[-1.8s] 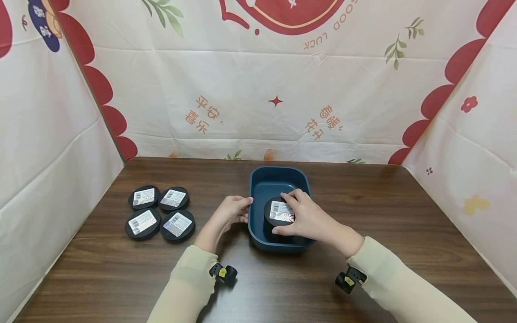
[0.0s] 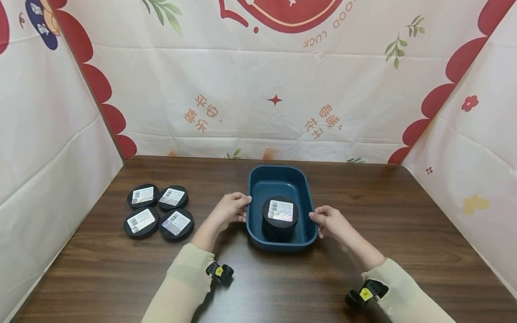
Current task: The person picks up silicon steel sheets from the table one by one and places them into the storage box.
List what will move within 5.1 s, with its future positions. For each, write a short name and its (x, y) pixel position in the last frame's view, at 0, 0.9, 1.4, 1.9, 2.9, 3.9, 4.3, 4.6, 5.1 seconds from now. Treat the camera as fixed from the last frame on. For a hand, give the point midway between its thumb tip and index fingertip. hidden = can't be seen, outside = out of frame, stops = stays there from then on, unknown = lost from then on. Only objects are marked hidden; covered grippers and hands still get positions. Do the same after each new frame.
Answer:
left hand: (259, 200) (259, 194) (259, 199) (251, 205) (217, 203) (155, 200) (145, 205) (147, 212) (150, 222)

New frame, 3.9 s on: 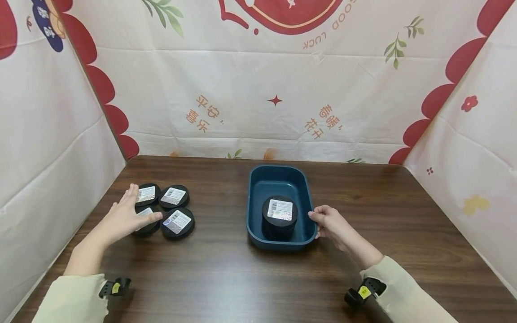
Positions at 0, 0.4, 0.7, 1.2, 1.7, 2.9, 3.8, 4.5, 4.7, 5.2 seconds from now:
black round disc with white label: (145, 222) (145, 222) (145, 222) (144, 219) (144, 219) (145, 205) (187, 187) (213, 182) (221, 180) (237, 179)
left hand: (157, 199) (147, 204) (149, 211) (151, 221) (152, 221) (152, 204) (194, 187) (220, 182) (228, 180) (245, 179)

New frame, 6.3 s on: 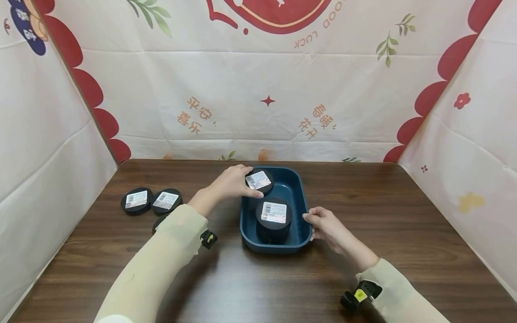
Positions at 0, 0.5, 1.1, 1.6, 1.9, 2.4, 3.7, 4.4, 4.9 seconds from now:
black round disc with white label: (258, 182) (262, 185) (268, 188) (268, 190) (270, 192) stops
left hand: (265, 181) (268, 184) (273, 186) (274, 187) (275, 190) (272, 194) (273, 190) (279, 183) (280, 179)

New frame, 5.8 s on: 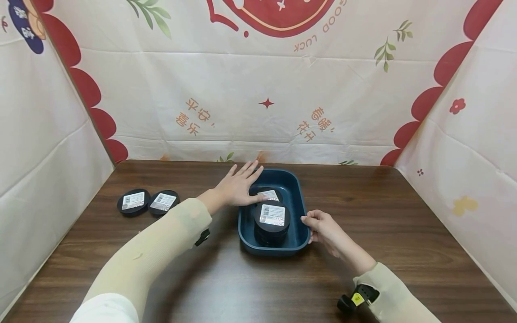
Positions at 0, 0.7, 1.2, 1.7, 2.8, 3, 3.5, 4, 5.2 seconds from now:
left hand: (273, 182) (265, 181) (253, 181) (237, 181) (200, 183) (189, 185) (170, 187) (154, 191) (142, 199)

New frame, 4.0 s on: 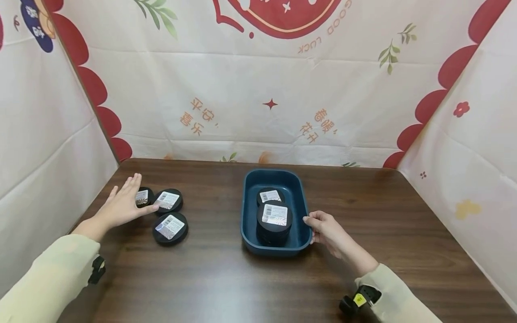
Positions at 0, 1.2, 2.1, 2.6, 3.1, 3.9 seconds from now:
left hand: (157, 189) (145, 197) (146, 200) (145, 199) (141, 195) (145, 192)

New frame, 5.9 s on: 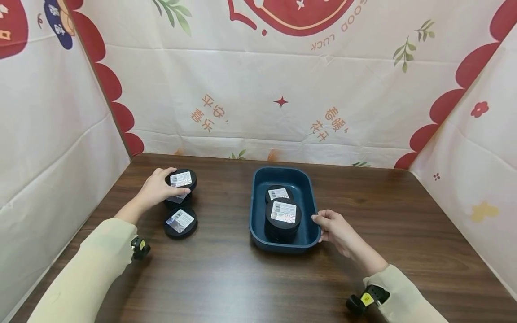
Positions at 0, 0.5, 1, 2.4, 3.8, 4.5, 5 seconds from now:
black round disc with white label: (181, 180) (190, 179) (195, 178) (215, 174) (249, 170) (265, 172) (270, 174)
left hand: (190, 179) (200, 177) (205, 177) (225, 172) (258, 170) (273, 171) (279, 173)

